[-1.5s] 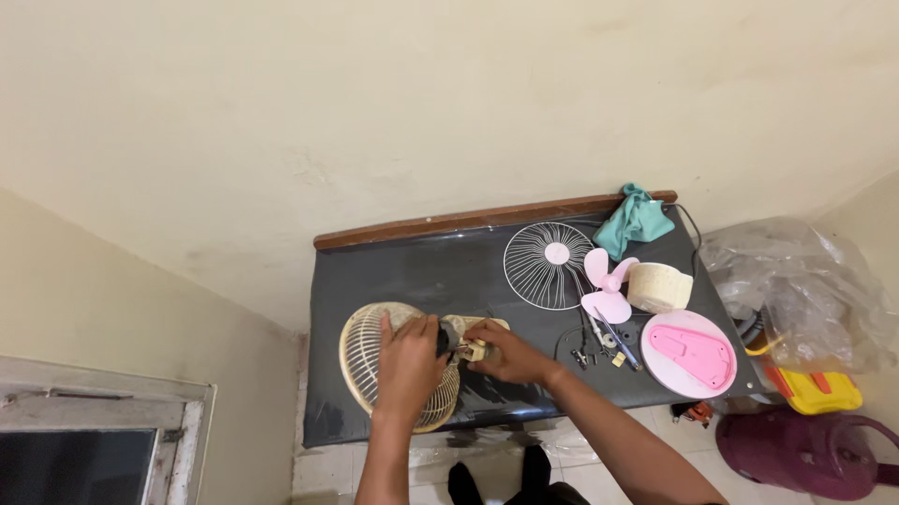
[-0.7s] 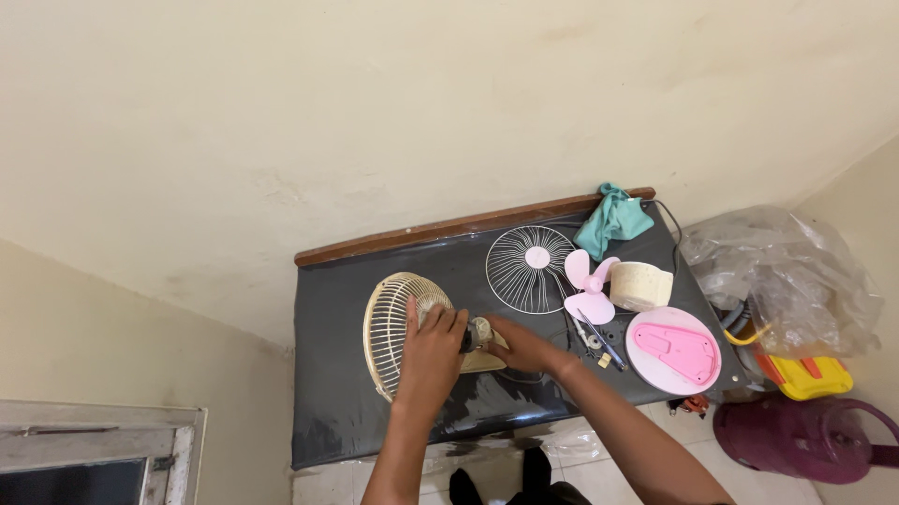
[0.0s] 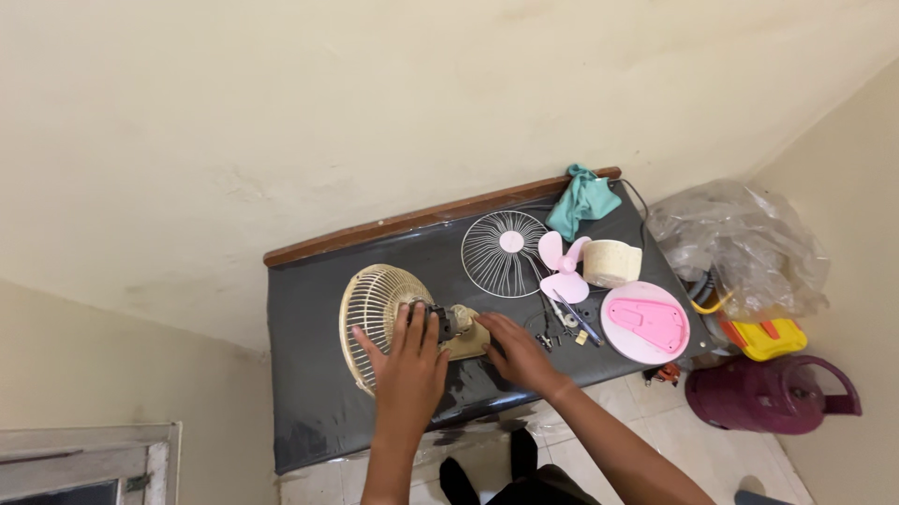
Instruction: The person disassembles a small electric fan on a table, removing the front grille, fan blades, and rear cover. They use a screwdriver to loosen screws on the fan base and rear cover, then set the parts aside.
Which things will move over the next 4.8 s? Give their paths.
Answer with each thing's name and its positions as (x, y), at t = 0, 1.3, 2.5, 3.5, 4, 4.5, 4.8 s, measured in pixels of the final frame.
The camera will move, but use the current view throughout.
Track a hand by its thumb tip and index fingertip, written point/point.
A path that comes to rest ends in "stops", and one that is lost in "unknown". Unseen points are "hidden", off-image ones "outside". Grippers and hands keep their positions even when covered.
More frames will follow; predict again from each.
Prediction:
small white gear: (569, 321) hidden (443, 328) (452, 330) stops
left hand: (448, 351)/(434, 316) (555, 363)/(556, 328) (451, 355)/(430, 327) (488, 357)/(475, 325) (543, 369)/(541, 323) (558, 376)/(562, 329) (558, 388)/(561, 340)
right hand: (486, 348)/(478, 317) (580, 322)/(579, 312) (452, 338)/(446, 324) (501, 323)/(496, 310) (574, 326)/(571, 313) (581, 326)/(584, 318) (577, 323)/(580, 317)

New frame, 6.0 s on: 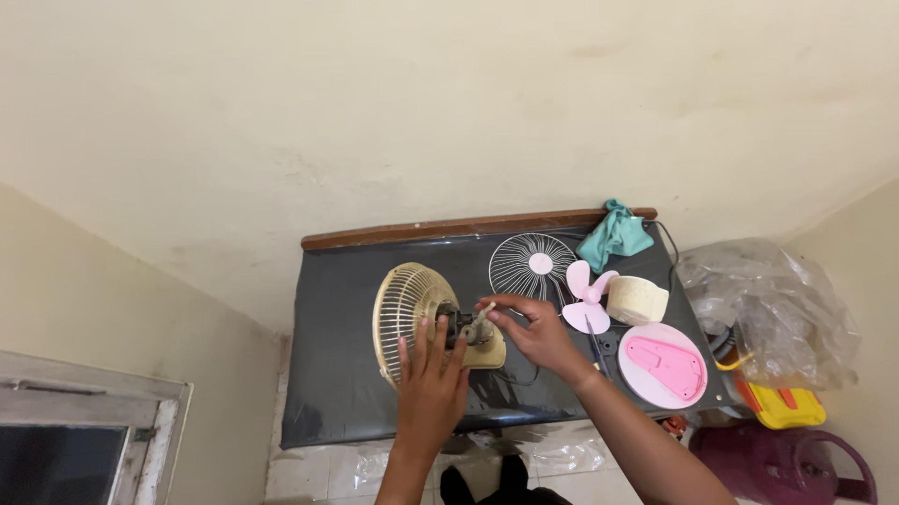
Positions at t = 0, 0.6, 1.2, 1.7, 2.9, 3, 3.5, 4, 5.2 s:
dark grey gearbox cover: (608, 345) (608, 345) (608, 345) (608, 345) (626, 344) (623, 346) (627, 344) (634, 336) (492, 321)
white gear shaft: (480, 317) (463, 330) (454, 333) (468, 330) (487, 322) (487, 322) (487, 322) (487, 322) hidden
left hand: (465, 368)/(462, 334) (443, 373)/(436, 339) (430, 374)/(426, 342) (455, 370)/(448, 329) (543, 407)/(549, 368) (548, 410)/(554, 369) (576, 397)/(585, 356) (583, 392)/(594, 348) (481, 366)/(459, 331)
right hand: (490, 316)/(482, 301) (462, 324)/(454, 309) (450, 339)/(448, 325) (470, 353)/(470, 310) (624, 358)/(629, 334) (623, 360)/(625, 330) (622, 360)/(625, 335) (621, 353)/(639, 324) (493, 343)/(498, 302)

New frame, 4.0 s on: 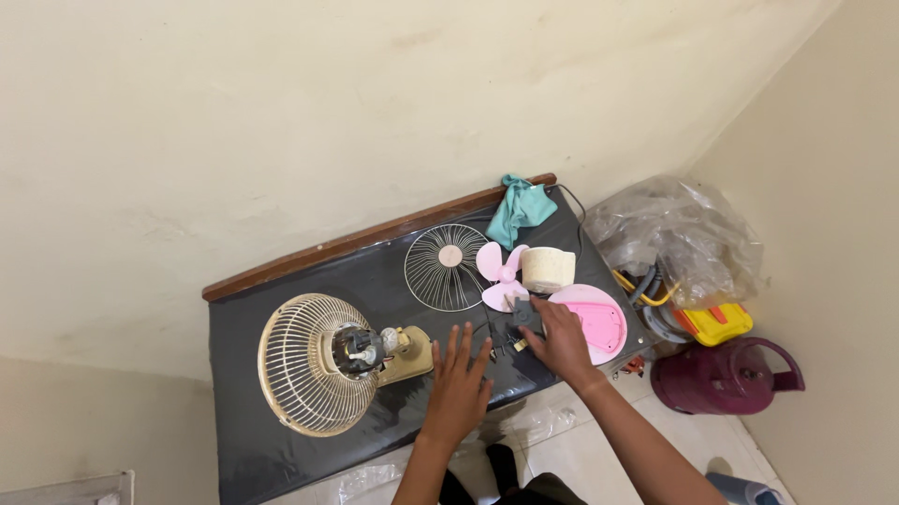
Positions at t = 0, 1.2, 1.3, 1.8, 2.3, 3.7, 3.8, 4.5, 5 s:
dark grey gearbox cover: (525, 314) (342, 358) (328, 364) (326, 365) (338, 367) (346, 363) (352, 362) (368, 351) (363, 352)
left hand: (489, 384)/(487, 339) (365, 398)/(325, 372) (360, 400)/(322, 373) (358, 402)/(338, 370) (363, 397)/(352, 366) (336, 401)/(249, 399) (337, 399)/(258, 390) (340, 388)/(267, 368) (330, 388)/(253, 370)
right hand: (523, 331)/(533, 299) (367, 372)/(360, 329) (356, 377)/(348, 332) (352, 382)/(339, 343) (358, 378)/(350, 349) (355, 386)/(350, 338) (360, 381)/(360, 336) (368, 372)/(372, 329) (363, 375)/(376, 315)

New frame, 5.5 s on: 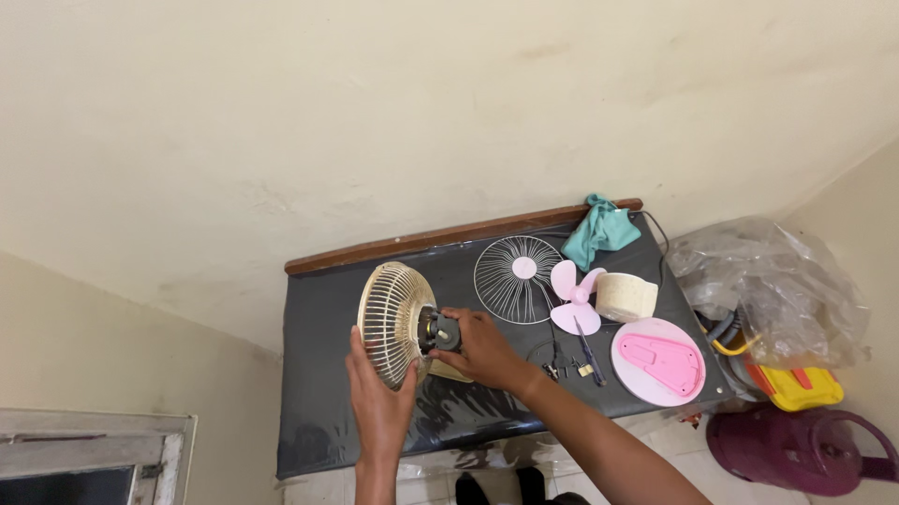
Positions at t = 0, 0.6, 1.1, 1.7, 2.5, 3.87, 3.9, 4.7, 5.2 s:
cream fan body with rear grille and motor: (409, 325) (415, 323) (427, 319) (423, 317) (438, 313) (441, 323) stops
dark grey gearbox cover: (445, 334) (453, 328) (468, 329) (464, 329) (470, 330) stops
small cream knob: (584, 370) (584, 370) (584, 370) (584, 370) (584, 370) (584, 370) (584, 370) (584, 370) (599, 356)
left hand: (414, 362)/(352, 326) (421, 359)/(365, 320) (430, 358)/(375, 311) (425, 358)/(377, 314) (440, 349)/(401, 307) (546, 418)/(545, 387) stops
right hand: (431, 359)/(446, 312) (441, 352)/(453, 309) (452, 361)/(482, 310) (446, 358)/(453, 339) (448, 360)/(445, 338) (580, 368)/(586, 354) (585, 367)/(590, 354) (609, 371)/(604, 355) (607, 366)/(608, 353)

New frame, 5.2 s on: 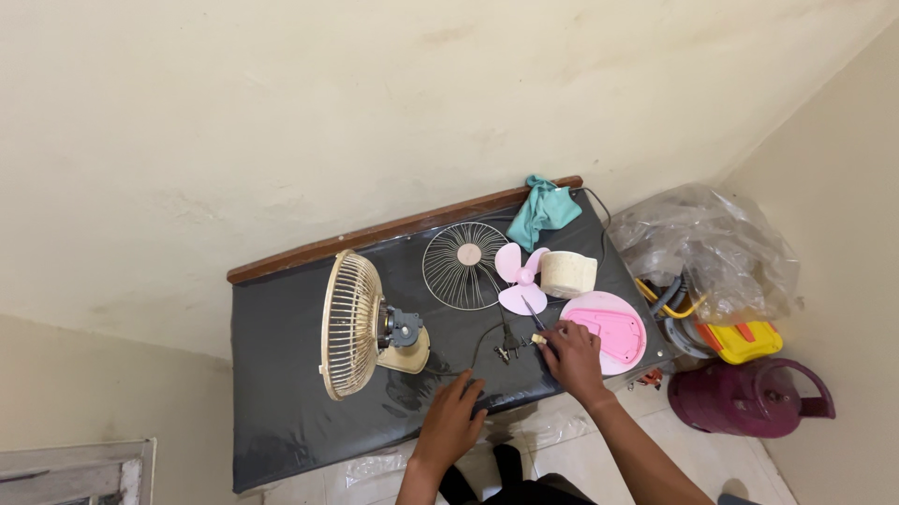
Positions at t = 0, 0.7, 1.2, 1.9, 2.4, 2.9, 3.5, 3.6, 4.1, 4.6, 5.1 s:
small screw: hidden hidden hidden (503, 323) (450, 317) (399, 324) (396, 327) (395, 327) hidden hidden hidden
left hand: (483, 413)/(479, 381) (473, 402)/(468, 372) (471, 402)/(467, 373) (464, 399)/(462, 372) (448, 392)/(444, 366) (421, 386)/(404, 355) (420, 383)/(402, 354) (420, 382)/(402, 353) (436, 383)/(423, 351) (491, 383)/(491, 341) (510, 386)/(512, 341)
right hand: (542, 349)/(543, 336) (544, 351)/(546, 339) (528, 342)/(528, 328) (510, 328)/(511, 321) (455, 326)/(454, 315) (403, 329)/(399, 318) (404, 333)/(395, 319) (404, 332)/(396, 320) (446, 329)/(440, 315) (503, 331)/(501, 310) (545, 338)/(552, 333)

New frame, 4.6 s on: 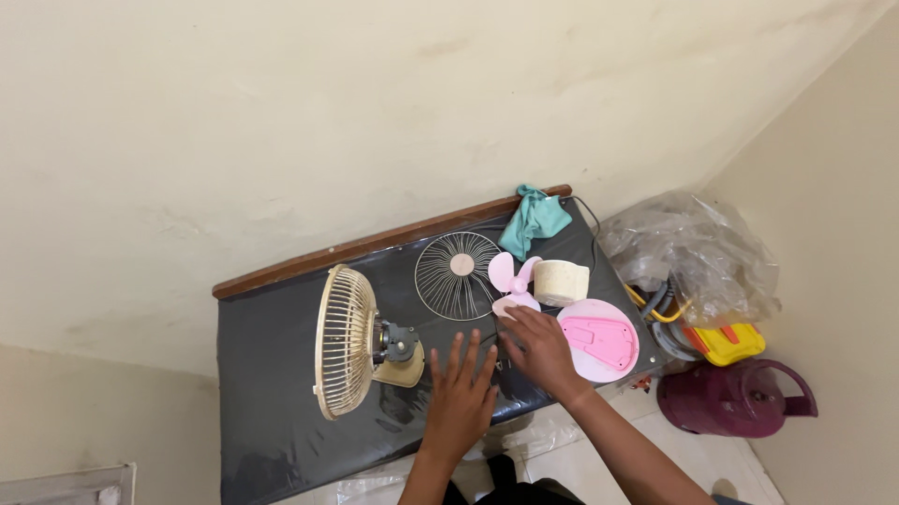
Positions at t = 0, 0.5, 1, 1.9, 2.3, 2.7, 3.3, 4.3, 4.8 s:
blue screwdriver: (533, 332) (537, 332) (537, 330) (440, 302) (423, 307) (416, 310) (388, 326) (378, 331) (379, 327)
left hand: (494, 390)/(493, 348) (512, 393)/(514, 348) (513, 394)/(514, 349) (440, 383)/(425, 350) (423, 385)/(405, 351) stops
right hand: (504, 338)/(502, 317) (543, 344)/(550, 338) (539, 342)/(551, 341) (455, 303)/(455, 282) (439, 306)/(439, 284) (433, 309)/(431, 285) (392, 326)/(375, 289) (391, 329)/(373, 303) (392, 318)/(380, 294)

